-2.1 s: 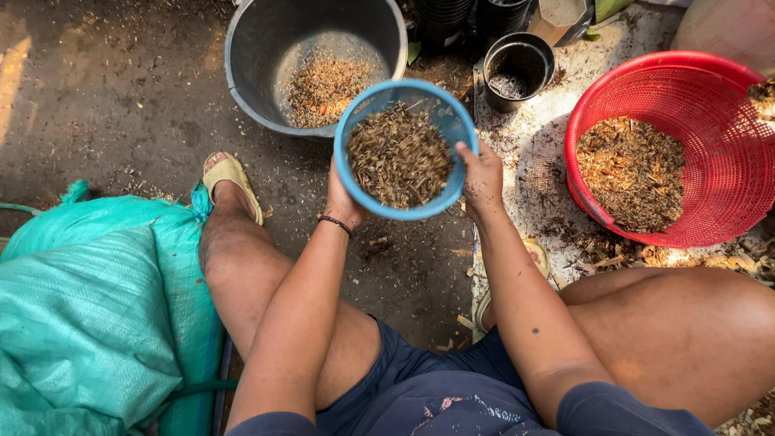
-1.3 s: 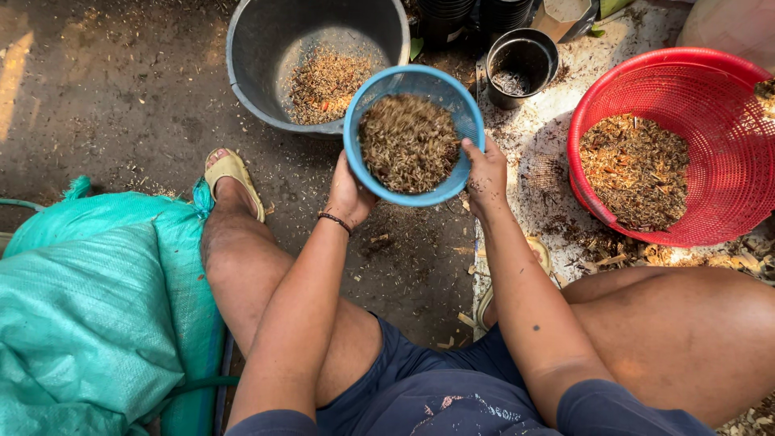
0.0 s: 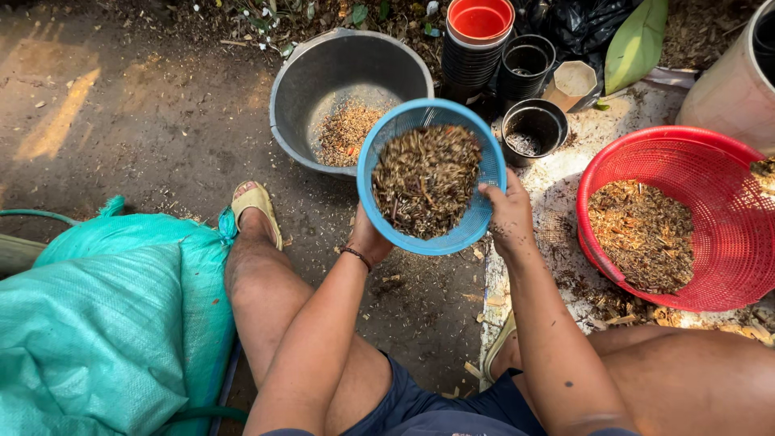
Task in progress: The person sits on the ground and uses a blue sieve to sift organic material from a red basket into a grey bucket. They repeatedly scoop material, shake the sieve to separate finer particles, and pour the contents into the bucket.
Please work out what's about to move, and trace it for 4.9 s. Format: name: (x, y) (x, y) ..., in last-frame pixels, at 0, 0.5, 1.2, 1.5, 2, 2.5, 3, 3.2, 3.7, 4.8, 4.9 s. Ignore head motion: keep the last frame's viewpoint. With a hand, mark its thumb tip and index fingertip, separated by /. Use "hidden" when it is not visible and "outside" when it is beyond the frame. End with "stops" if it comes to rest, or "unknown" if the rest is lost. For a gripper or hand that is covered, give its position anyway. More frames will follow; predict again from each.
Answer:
blue plastic sieve: (431, 177) (426, 193) (438, 173) (427, 187) (433, 175) (425, 185) (429, 192) (426, 190) (420, 203) (420, 206) (426, 189)
left hand: (368, 185)/(393, 180) (364, 192)/(398, 192) (363, 186)/(403, 189) (367, 190)/(399, 187) (362, 188)/(393, 186) (355, 187)/(397, 187) stops
right hand: (481, 189)/(480, 176) (477, 196)/(474, 182) (481, 191)/(480, 172) (480, 192)/(478, 175) (482, 189)/(480, 174) (474, 199)/(472, 185) (476, 199)/(474, 187) (474, 200)/(474, 188) (471, 201)/(470, 191) stops

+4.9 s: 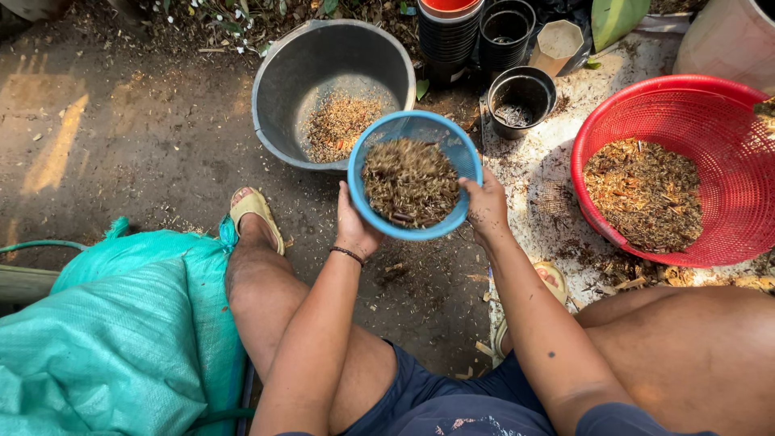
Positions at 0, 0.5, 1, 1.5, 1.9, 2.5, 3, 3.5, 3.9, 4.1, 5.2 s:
blue plastic sieve: (415, 176) (419, 180) (415, 192) (411, 190) (408, 192) (413, 190) (410, 191) (416, 177) (415, 184) (410, 189) (415, 176)

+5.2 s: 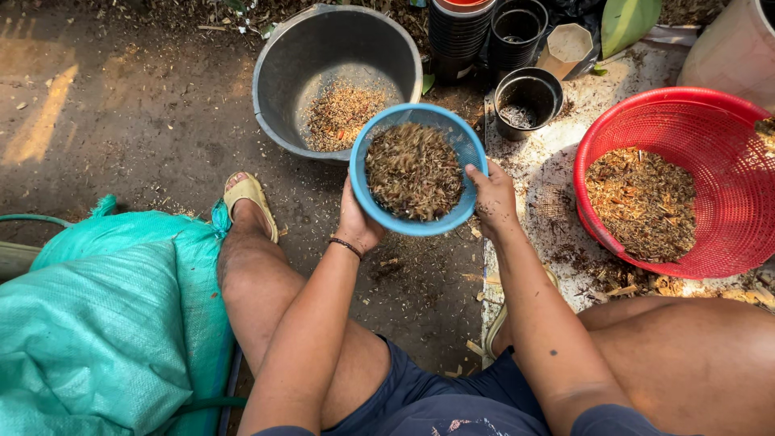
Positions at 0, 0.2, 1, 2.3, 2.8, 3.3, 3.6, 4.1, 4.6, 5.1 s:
blue plastic sieve: (419, 170) (416, 171) (409, 166) (408, 151) (415, 144) (405, 159) (405, 159) (404, 166) (408, 170) (410, 176)
left hand: (348, 169)/(385, 163) (347, 170)/(379, 165) (329, 162)/(365, 147) (312, 173)/(339, 146) (304, 179)/(323, 158) (339, 166)/(372, 149) (332, 166)/(372, 154) (338, 170)/(375, 160) (337, 176)/(380, 165) (346, 177)/(384, 167)
right hand: (465, 167)/(462, 159) (466, 166)/(464, 158) (469, 149)/(466, 148) (467, 157)/(465, 152) (465, 156)/(465, 152) (467, 156)/(466, 149) (462, 163)/(461, 154) (460, 165)/(459, 156) (462, 172)/(462, 160) (464, 173)/(461, 160)

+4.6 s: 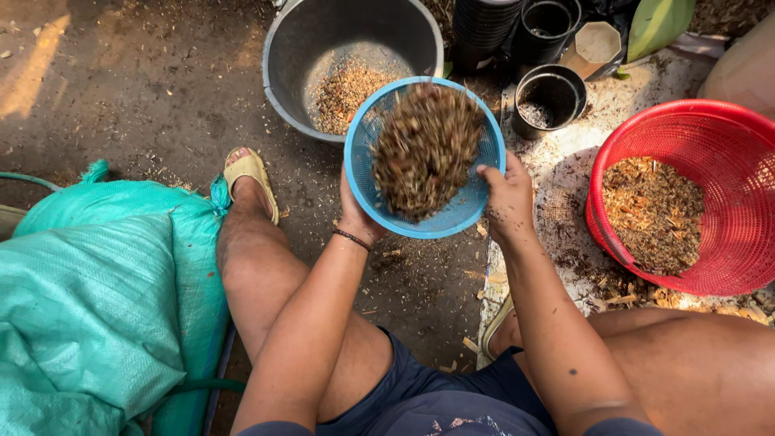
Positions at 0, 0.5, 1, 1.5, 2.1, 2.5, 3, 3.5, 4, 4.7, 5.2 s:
blue plastic sieve: (425, 157) (426, 163) (428, 147) (434, 138) (427, 161) (429, 163) (429, 156) (467, 109) (371, 17) outside (352, 45)
left hand: (351, 157)/(395, 149) (360, 159)/(399, 152) (351, 146)/(393, 135) (352, 154)/(391, 147) (348, 153)/(391, 148) (351, 158)/(387, 154) (339, 168)/(374, 175) (380, 175)/(397, 183) (414, 225)/(405, 215) (414, 237)/(404, 224) (415, 239)/(407, 225)
right hand: (481, 165)/(482, 152) (484, 166)/(482, 152) (494, 160)/(494, 140) (494, 162)/(497, 145) (489, 168)/(489, 141) (491, 166)/(489, 143) (495, 166)/(495, 143) (518, 137)/(520, 125) (408, 15)/outside (351, 1)/outside (383, 48)/(361, 33)

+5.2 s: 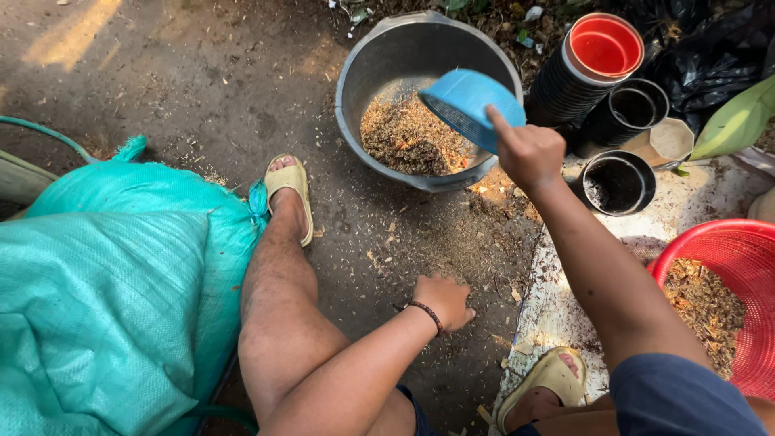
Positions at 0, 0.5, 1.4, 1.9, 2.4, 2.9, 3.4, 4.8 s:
blue plastic sieve: (473, 109) (580, 165) outside outside outside outside (716, 277) (577, 237)
grey plastic bucket: (429, 102) (429, 102) (429, 102) (429, 102) (429, 102) (429, 102) (455, 133) (335, 117)
red mesh basket: (729, 309) (729, 309) (729, 309) (729, 309) (729, 309) (729, 309) (729, 309) (732, 333)
left hand: (471, 313)/(460, 292) (479, 310)/(468, 287) outside outside (608, 384)/(600, 374) (459, 199)/(443, 207) (406, 188)/(378, 189) (532, 237)/(527, 223)
right hand: (504, 121)/(489, 102) (635, 167)/(646, 134) outside outside outside outside (733, 227)/(731, 215) (640, 366)/(656, 332)

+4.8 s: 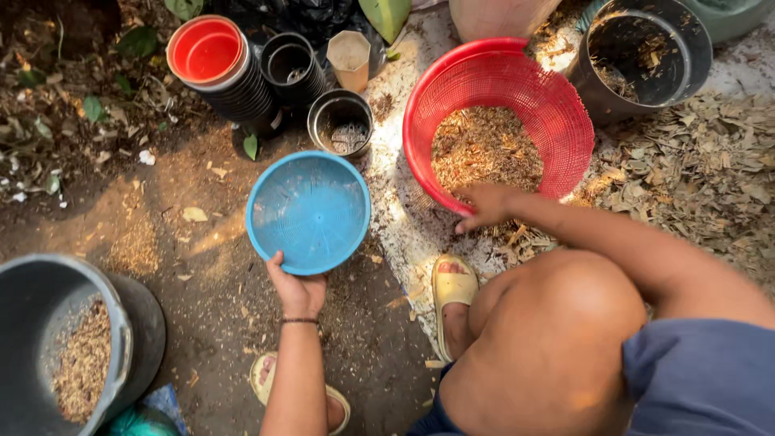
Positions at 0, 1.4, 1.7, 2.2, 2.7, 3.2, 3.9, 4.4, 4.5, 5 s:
blue plastic sieve: (309, 213) (329, 260) (342, 250) (324, 278) hidden hidden hidden hidden hidden hidden
red mesh basket: (498, 131) (456, 171) (471, 167) (401, 164) (283, 220) (279, 229) (263, 230) (263, 231) (261, 243) (312, 204)
left hand: (279, 252)/(287, 232) (322, 294)/(318, 289) (334, 284)/(327, 279) (248, 236)/(286, 218) (197, 276)/(187, 249) (184, 280)/(187, 263) (180, 286)/(172, 266) (165, 289)/(162, 269) (177, 284)/(165, 271) (237, 275)/(214, 263)
right hand: (460, 229)/(454, 189) (492, 245)/(468, 229) (522, 228)/(499, 204) (519, 131)/(498, 120) (408, 139)/(401, 135) (383, 137)/(383, 138) (370, 140)/(368, 141) (374, 137)/(371, 142) (370, 157)/(369, 155) (431, 118)/(419, 105)

